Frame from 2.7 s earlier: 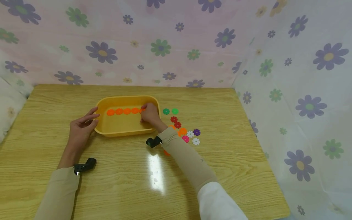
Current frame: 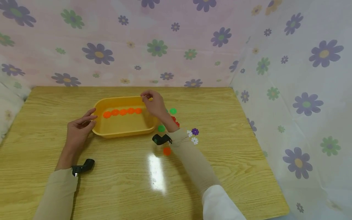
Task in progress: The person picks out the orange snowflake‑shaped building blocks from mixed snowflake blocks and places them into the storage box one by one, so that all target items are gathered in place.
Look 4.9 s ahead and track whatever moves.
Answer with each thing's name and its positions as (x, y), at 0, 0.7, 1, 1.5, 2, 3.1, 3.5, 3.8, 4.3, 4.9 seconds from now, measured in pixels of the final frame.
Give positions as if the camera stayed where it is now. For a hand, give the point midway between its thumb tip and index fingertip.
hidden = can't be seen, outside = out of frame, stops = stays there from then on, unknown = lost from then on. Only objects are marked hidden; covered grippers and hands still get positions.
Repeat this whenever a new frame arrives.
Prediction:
orange snowflake block: (181, 131) (181, 131) (182, 130) (182, 130) (182, 130) (177, 124) (169, 122) (163, 123) (155, 126) (145, 127)
right hand: (144, 97) (175, 127) (183, 131) (184, 131) (184, 131) (179, 122) (171, 121) (166, 124) (157, 127) (149, 128)

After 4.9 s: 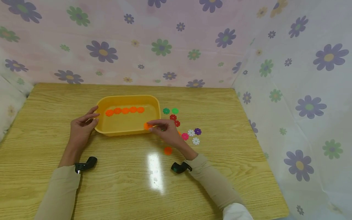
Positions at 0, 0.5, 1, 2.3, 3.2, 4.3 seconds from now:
orange snowflake block: (148, 126) (143, 123) (138, 117) (122, 121) (115, 127) (110, 125)
right hand: (152, 127) (146, 124) (141, 119) (124, 121) (116, 128) (110, 125)

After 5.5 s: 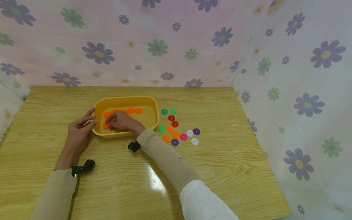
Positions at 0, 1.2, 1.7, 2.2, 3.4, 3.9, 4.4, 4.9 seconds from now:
orange snowflake block: (176, 135) (176, 135) (176, 135) hidden (177, 132) (177, 132) (178, 130) (177, 126)
right hand: (109, 125) (110, 125) (105, 115) (135, 100) (177, 134) (179, 135) (179, 133) (177, 130)

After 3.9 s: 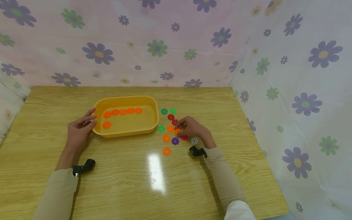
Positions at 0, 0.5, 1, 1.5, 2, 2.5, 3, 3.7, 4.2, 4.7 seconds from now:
orange snowflake block: (177, 131) (178, 130) (177, 126) (172, 124) (159, 126) (151, 119) (141, 119) (137, 119) (130, 119) (122, 121)
right hand: (179, 134) (179, 133) (176, 129) (171, 126) (163, 126) (155, 121) (145, 119) (138, 119) (131, 120) (124, 120)

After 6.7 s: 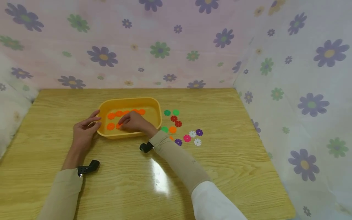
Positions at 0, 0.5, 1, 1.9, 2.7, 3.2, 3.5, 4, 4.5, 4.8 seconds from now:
right hand: (120, 128) (120, 128) (119, 129) (119, 127) (119, 128) (120, 113) (135, 102) (168, 113) (173, 125) (174, 128)

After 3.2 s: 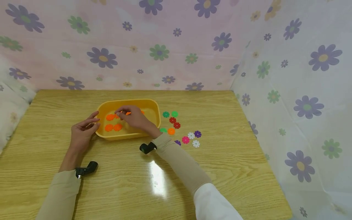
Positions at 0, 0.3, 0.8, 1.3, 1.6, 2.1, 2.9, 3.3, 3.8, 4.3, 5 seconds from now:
orange snowflake block: (171, 131) (171, 131) (171, 131) (171, 131) (171, 131) (171, 131) (171, 131) (169, 121) (164, 116) (158, 120) (146, 126)
right hand: (119, 114) (134, 103) (167, 114) (172, 126) (173, 129) (172, 131) (173, 131) (169, 121) (168, 117) (160, 121) (149, 127)

